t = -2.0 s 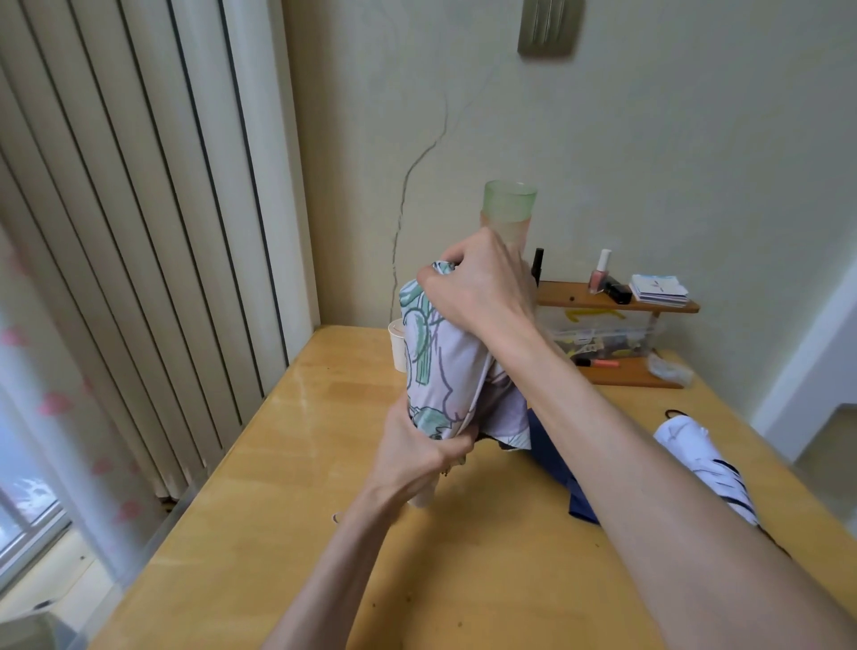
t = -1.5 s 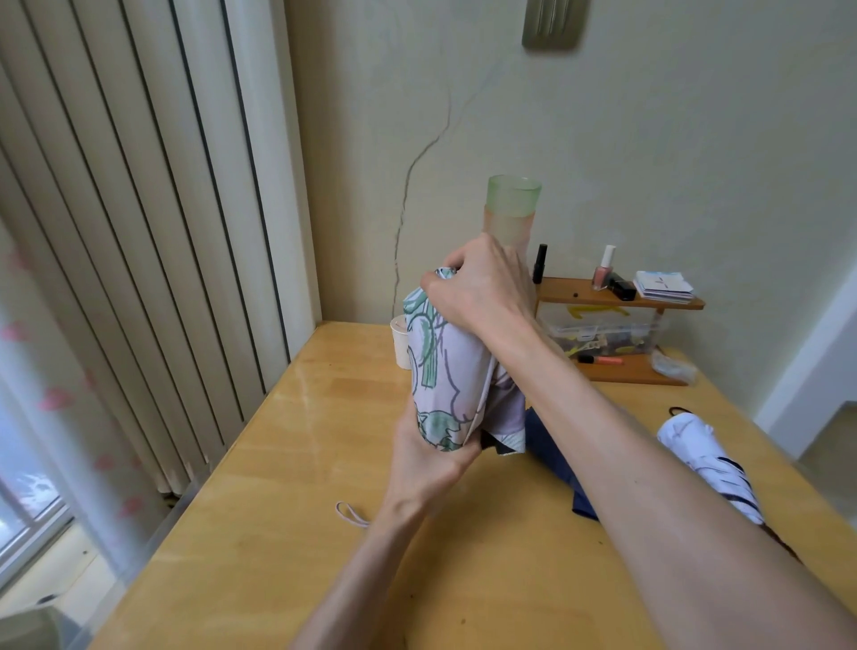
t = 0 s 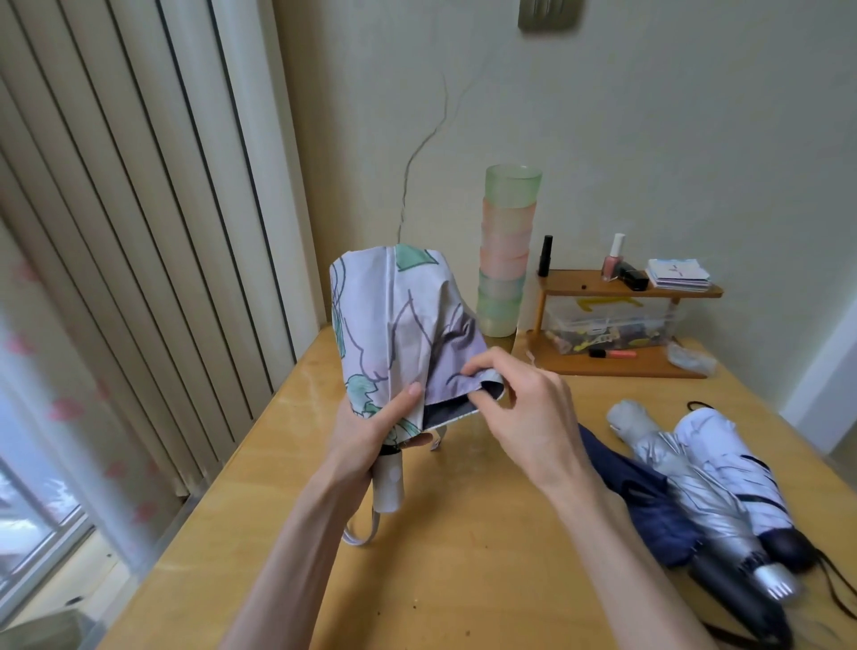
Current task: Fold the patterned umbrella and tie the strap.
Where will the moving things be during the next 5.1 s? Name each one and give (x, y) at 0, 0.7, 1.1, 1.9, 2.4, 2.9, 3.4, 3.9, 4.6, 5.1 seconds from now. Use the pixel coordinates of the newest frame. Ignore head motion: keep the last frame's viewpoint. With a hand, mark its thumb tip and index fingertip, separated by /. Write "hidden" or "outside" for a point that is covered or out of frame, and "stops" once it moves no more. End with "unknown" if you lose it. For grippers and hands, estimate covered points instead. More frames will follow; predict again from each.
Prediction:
lilac patterned folding umbrella: (398, 351) (407, 349) (418, 349) (451, 395) (439, 389) (440, 400) (446, 391) (452, 402) (431, 383) (418, 369)
left hand: (422, 391)/(419, 372) (425, 391)/(416, 384) (437, 399)/(423, 390) (429, 457)/(417, 401) (415, 447)/(406, 397) (410, 468)/(406, 415) (434, 457)/(418, 403) (419, 475)/(425, 421) (409, 460)/(399, 404) (405, 442)/(382, 389)
right hand: (468, 393)/(467, 371) (536, 380)/(553, 358) (571, 397)/(566, 377) (511, 386)/(510, 370) (545, 428)/(533, 415) (546, 412)/(561, 407) (554, 392)/(555, 393) (579, 382)/(566, 374) (550, 411)/(536, 416) (577, 383)/(580, 359)

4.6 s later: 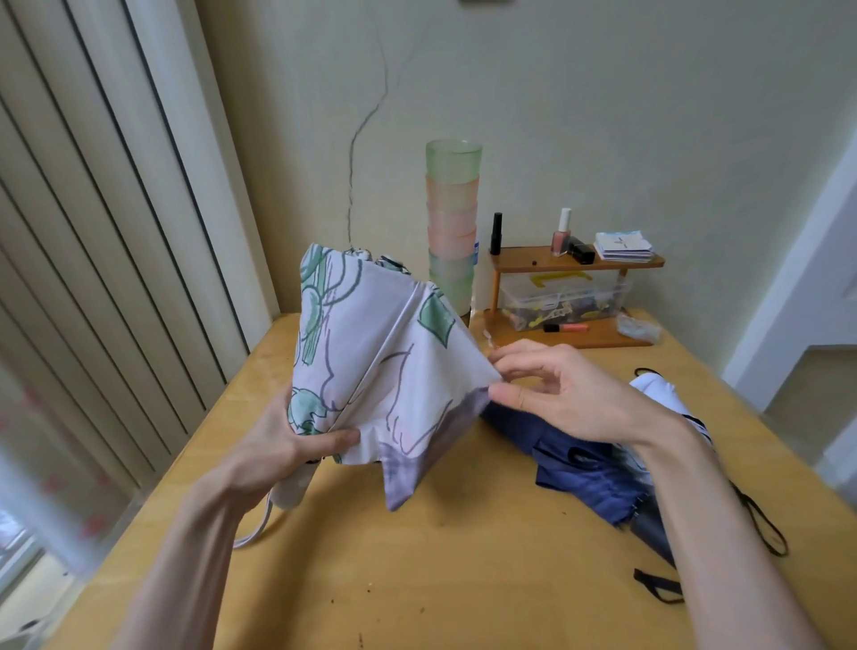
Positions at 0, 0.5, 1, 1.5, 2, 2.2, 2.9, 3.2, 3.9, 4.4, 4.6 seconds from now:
lilac patterned folding umbrella: (375, 366) (361, 353) (370, 355) (376, 357) (366, 349) (357, 343) (363, 351) (370, 357) (369, 358) (356, 353) (361, 352)
left hand: (355, 446)/(346, 390) (353, 428)/(328, 376) (349, 432)/(323, 352) (357, 442)/(328, 354) (352, 420)/(321, 345) (345, 417)/(320, 360) (348, 427)/(321, 356) (353, 433)/(322, 353) (350, 437)/(324, 365) (343, 425)/(326, 380) (352, 425)/(326, 372)
right hand: (493, 385)/(481, 391) (520, 356)/(520, 332) (500, 369)/(515, 376) (458, 364)/(457, 350) (494, 378)/(498, 365) (489, 355)/(504, 339) (495, 369)/(507, 360) (495, 392)/(501, 391) (500, 395)/(515, 385) (511, 338)/(503, 323) (491, 340)/(491, 337)

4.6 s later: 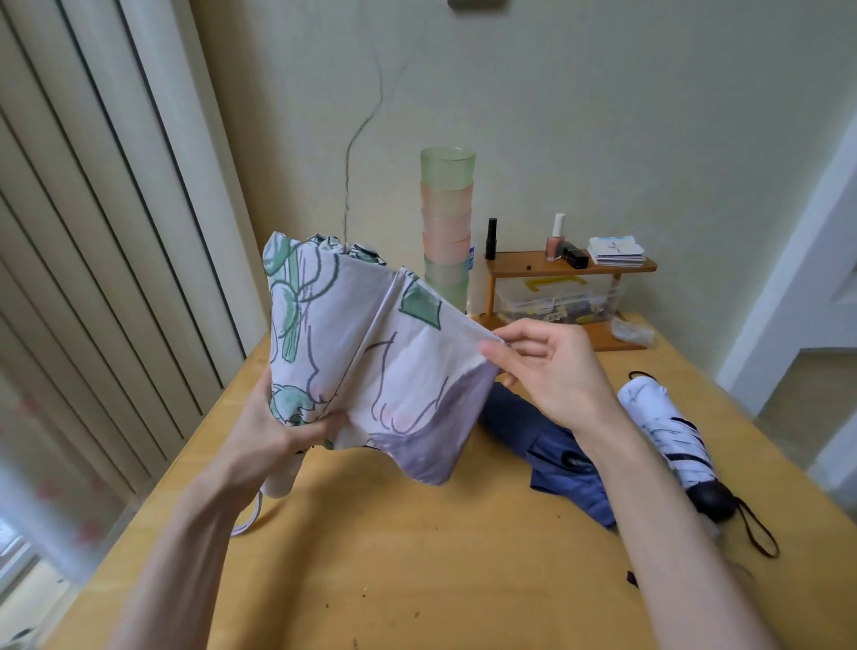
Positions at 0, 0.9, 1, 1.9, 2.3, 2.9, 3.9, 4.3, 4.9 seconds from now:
lilac patterned folding umbrella: (356, 357) (369, 345) (369, 344) (386, 361) (368, 348) (381, 346) (385, 355) (387, 357) (402, 348)
left hand: (347, 430)/(321, 376) (381, 410)/(367, 376) (377, 400)/(365, 376) (423, 445)/(391, 374) (404, 410)/(398, 408) (400, 422)/(381, 435) (388, 439)/(360, 450) (379, 394)/(380, 441) (422, 435)/(394, 436)
right hand: (485, 344)/(485, 341) (490, 325)/(488, 353) (489, 327)/(490, 357) (397, 307)/(399, 326) (399, 254)/(392, 241) (376, 236)/(396, 253) (373, 238)/(384, 241) (357, 218)/(370, 223) (389, 251)/(415, 264)

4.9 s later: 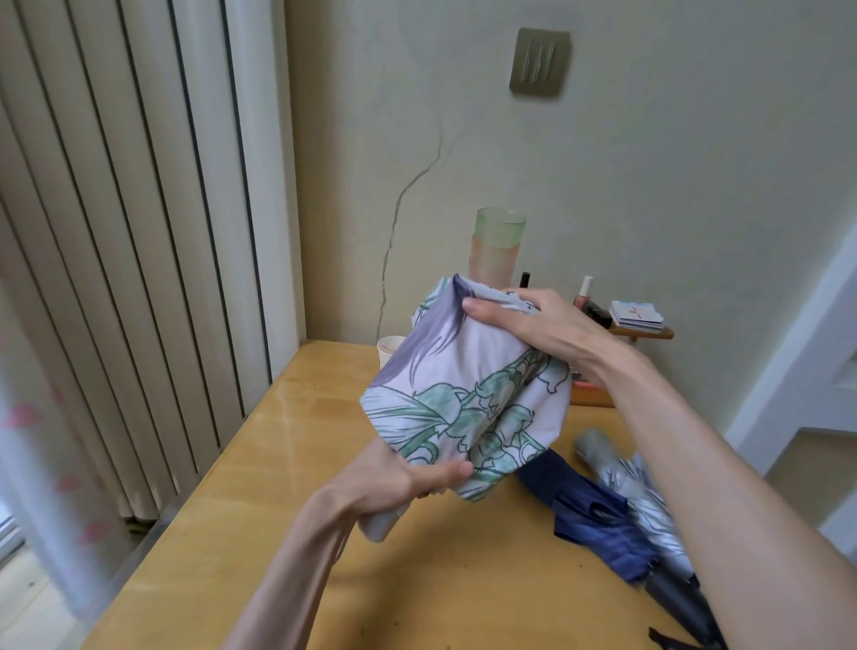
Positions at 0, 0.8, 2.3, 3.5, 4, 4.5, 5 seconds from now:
lilac patterned folding umbrella: (462, 389) (494, 389) (477, 406) (412, 369) (410, 370) (393, 361) (435, 413)
left hand: (473, 472)/(449, 469) (512, 434)/(463, 334) (479, 467)/(465, 428) (428, 417)/(419, 410) (414, 424)/(407, 403) (407, 421)/(385, 387) (411, 470)/(404, 417)
right hand: (465, 303)/(474, 313) (489, 278)/(535, 316) (444, 308)/(450, 295) (537, 393)/(539, 376) (533, 401)/(536, 376) (492, 438)/(502, 362) (474, 416)/(465, 391)

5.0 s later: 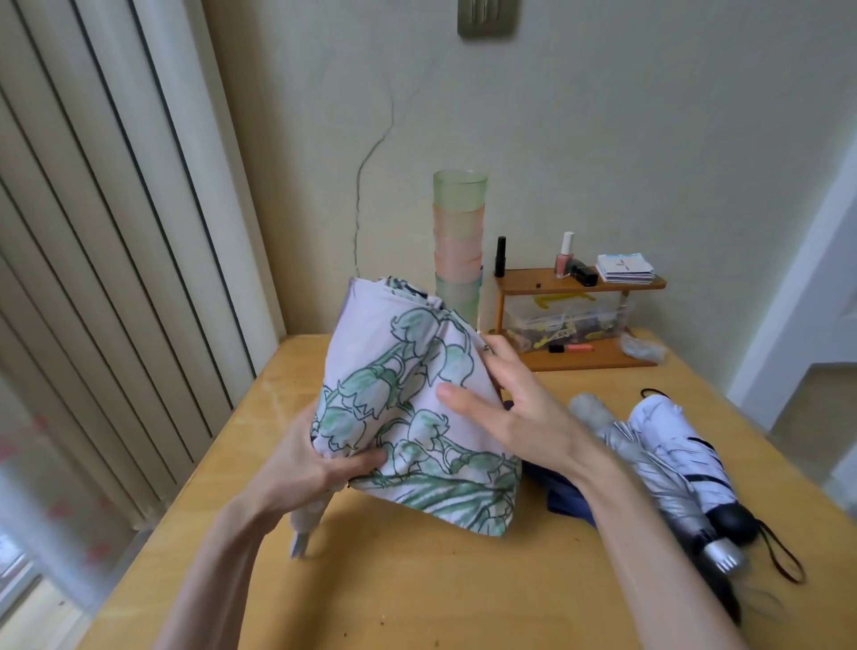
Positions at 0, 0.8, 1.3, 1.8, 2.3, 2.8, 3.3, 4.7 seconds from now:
lilac patterned folding umbrella: (399, 399) (379, 404) (377, 400) (381, 388) (378, 383) (381, 384) (387, 363) (400, 370)
left hand: (383, 462)/(372, 407) (352, 458)/(343, 409) (356, 457)/(342, 402) (361, 432)/(344, 394) (361, 434)/(343, 392) (371, 434)/(348, 385) (386, 405)/(366, 378) (390, 416)/(373, 383)
right hand: (434, 399)/(428, 372) (503, 402)/(506, 408) (486, 379)/(482, 387) (497, 392)/(503, 375) (493, 372)/(496, 358) (503, 377)/(518, 376) (507, 339)/(522, 384) (534, 323)/(519, 349)

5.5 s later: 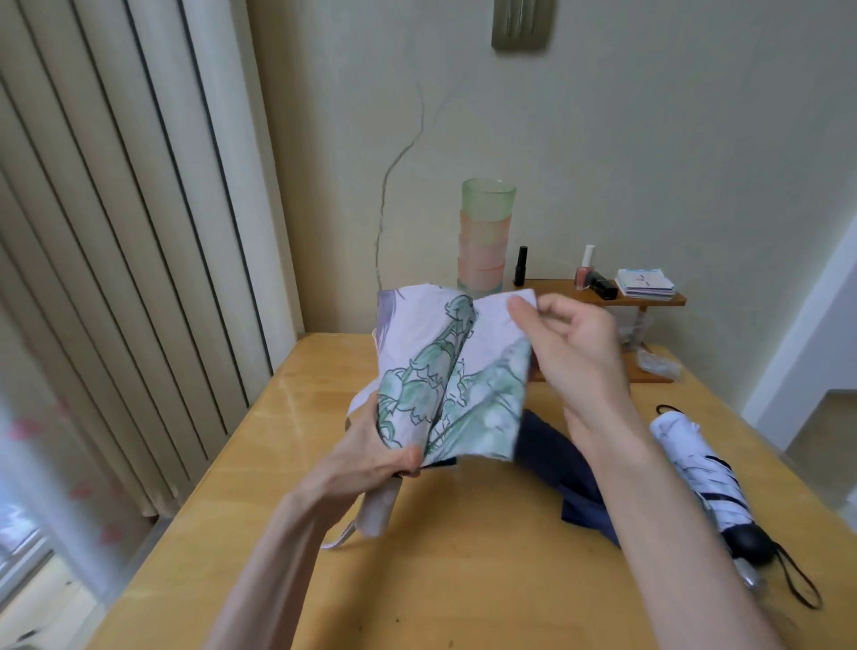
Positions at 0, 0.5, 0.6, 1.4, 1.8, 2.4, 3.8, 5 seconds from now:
lilac patterned folding umbrella: (428, 382) (405, 354) (408, 347) (425, 345) (429, 335) (457, 353) (425, 358) (380, 347)
left hand: (447, 462)/(419, 391) (446, 415)/(441, 414) (447, 418)/(443, 412) (450, 428)/(441, 417) (448, 431)/(432, 392) (467, 415)/(423, 337) (460, 416)/(444, 408) (396, 375)/(389, 366)
right hand: (511, 304)/(502, 321) (394, 227)/(395, 219) (421, 228)/(429, 199) (427, 248)/(436, 247) (446, 228)/(473, 250) (428, 244)/(469, 269) (456, 355)/(467, 270) (527, 382)/(532, 380)

